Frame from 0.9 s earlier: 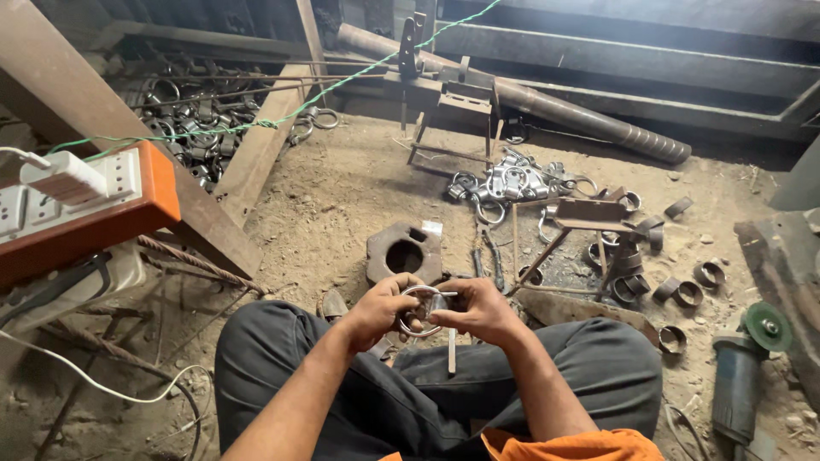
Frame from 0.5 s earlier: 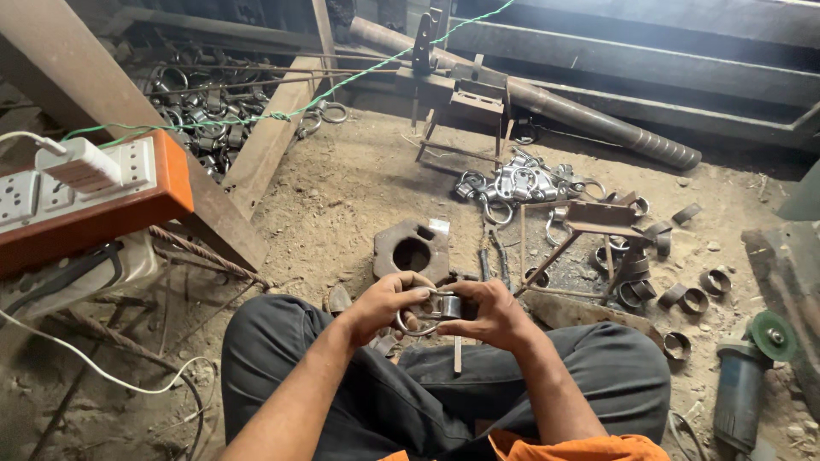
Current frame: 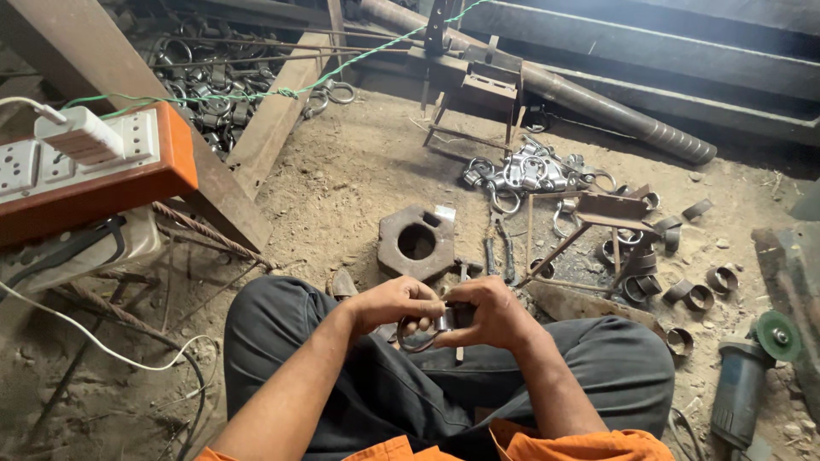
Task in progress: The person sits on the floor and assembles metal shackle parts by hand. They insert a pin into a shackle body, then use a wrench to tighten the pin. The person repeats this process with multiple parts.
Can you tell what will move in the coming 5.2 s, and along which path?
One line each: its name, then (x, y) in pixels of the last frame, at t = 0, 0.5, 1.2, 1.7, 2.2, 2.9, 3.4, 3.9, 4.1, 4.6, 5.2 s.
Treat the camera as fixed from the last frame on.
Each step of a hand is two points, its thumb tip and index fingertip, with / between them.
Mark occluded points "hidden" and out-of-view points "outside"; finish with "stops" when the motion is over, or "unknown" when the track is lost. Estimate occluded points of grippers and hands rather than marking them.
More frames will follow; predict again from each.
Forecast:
metal shackle ring with silver bracket: (430, 324) (430, 311) (428, 306) (431, 263) (429, 252) (419, 240) (416, 233) (412, 223) (411, 226) (408, 236) (406, 234)
left hand: (442, 311)/(435, 322) (436, 316)/(437, 308) (441, 295)/(437, 304) (430, 263)/(436, 265) (428, 253)/(435, 254) (418, 239)/(428, 244) (415, 233)/(423, 239) (404, 219)/(420, 228) (401, 222)/(419, 231) (398, 231)/(414, 239) (399, 230)/(411, 236)
right hand: (439, 342)/(444, 307) (444, 325)/(438, 289) (448, 307)/(440, 273) (444, 281)/(445, 260) (442, 279)/(434, 273) (447, 275)/(439, 271) (432, 313)/(433, 312) (431, 304)/(430, 308) (432, 311)/(430, 311) (427, 317)/(430, 315) (454, 279)/(453, 272)

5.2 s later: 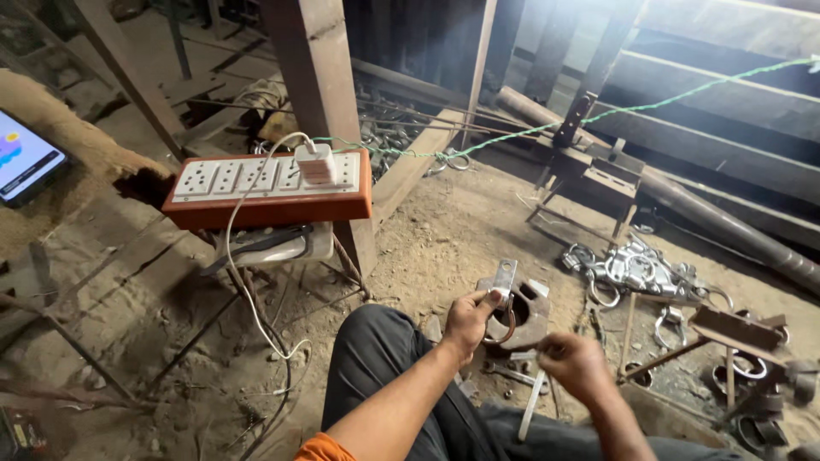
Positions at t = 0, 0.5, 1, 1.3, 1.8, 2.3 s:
metal shackle ring with silver bracket: (501, 300) (513, 313) (512, 310) (516, 310) (529, 320) (543, 344)
left hand: (497, 294)/(505, 302) (505, 305)/(513, 320) (506, 306)/(515, 317) (511, 311)/(520, 318) (524, 319)/(528, 322) (205, 258)/(231, 255)
right hand: (537, 357)/(536, 349) (557, 332)/(561, 329) (552, 335)/(552, 327) (551, 336)/(554, 331) (529, 335)/(539, 323) (562, 340)/(565, 331)

